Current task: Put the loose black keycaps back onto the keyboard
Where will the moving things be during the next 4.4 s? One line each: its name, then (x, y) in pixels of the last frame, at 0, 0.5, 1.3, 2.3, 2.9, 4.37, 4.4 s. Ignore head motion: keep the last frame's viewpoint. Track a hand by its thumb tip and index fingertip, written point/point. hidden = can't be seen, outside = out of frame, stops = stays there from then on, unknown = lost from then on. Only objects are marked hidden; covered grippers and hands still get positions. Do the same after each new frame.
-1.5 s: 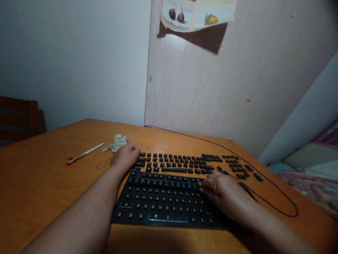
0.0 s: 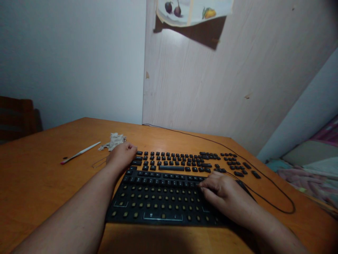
right hand: (205, 190)/(202, 195) (205, 188)/(201, 193) (212, 168)/(209, 172) (211, 150)/(211, 149) (202, 152)/(202, 150) (202, 152)/(204, 152) (203, 153)/(205, 153)

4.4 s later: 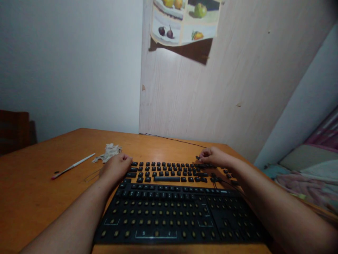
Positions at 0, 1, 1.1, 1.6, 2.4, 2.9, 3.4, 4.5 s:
wide black keycap: (198, 157) (203, 193) stops
right hand: (199, 162)/(201, 162) (208, 200)/(205, 197) (207, 201)/(205, 197) (208, 200)/(206, 199) (205, 197)/(207, 200) (208, 198)/(208, 204) (206, 199)/(206, 201) (206, 199)/(207, 204)

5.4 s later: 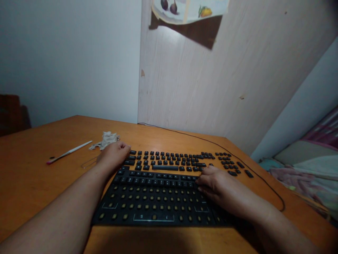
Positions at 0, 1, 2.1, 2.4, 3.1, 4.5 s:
right hand: (203, 188)/(205, 194) (205, 193)/(198, 193) (216, 185)/(213, 190) (212, 192)/(211, 199) (211, 190)/(208, 196) (245, 148)/(238, 143)

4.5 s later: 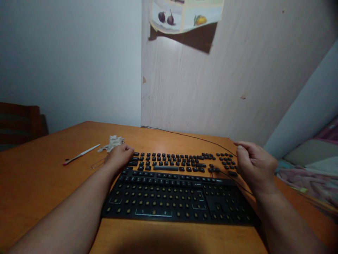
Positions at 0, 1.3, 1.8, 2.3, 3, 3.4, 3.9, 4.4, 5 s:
right hand: (242, 148)/(235, 144) (231, 155)/(228, 152) (214, 159)/(211, 156) (209, 167)/(206, 163) (196, 205)/(193, 189) (197, 211)/(192, 193) (196, 209)/(193, 193) (196, 207)/(193, 192) (177, 173)/(176, 169)

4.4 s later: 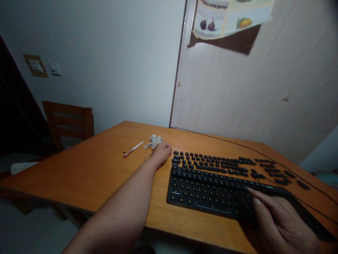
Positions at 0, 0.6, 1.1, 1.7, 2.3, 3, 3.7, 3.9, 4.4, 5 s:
medium-width black keycap: (176, 152) (176, 152) (176, 152) (175, 152) (176, 152) (177, 149) (188, 169) (191, 174) (192, 179) (187, 179)
right hand: (257, 206)/(250, 191) (234, 172)/(229, 168) (188, 153)/(187, 153) (177, 152)/(180, 151) (177, 153)/(179, 151) (179, 151)/(181, 152) (191, 172)/(191, 172) (194, 178)/(195, 178) (195, 183)/(196, 182) (190, 183)/(190, 182)

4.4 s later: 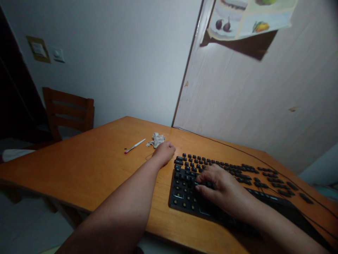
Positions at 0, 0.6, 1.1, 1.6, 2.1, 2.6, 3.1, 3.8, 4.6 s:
medium-width black keycap: (196, 183) (191, 183) (184, 182) (179, 182) (179, 182) (178, 181) (177, 185) (177, 181) (178, 180)
right hand: (200, 187)/(200, 187) (194, 187)/(194, 186) (186, 185)/(186, 185) (181, 184)/(181, 184) (181, 184)/(183, 187) (182, 181)/(183, 184) (189, 182)/(184, 182) (180, 184)/(180, 183) (180, 182)/(180, 182)

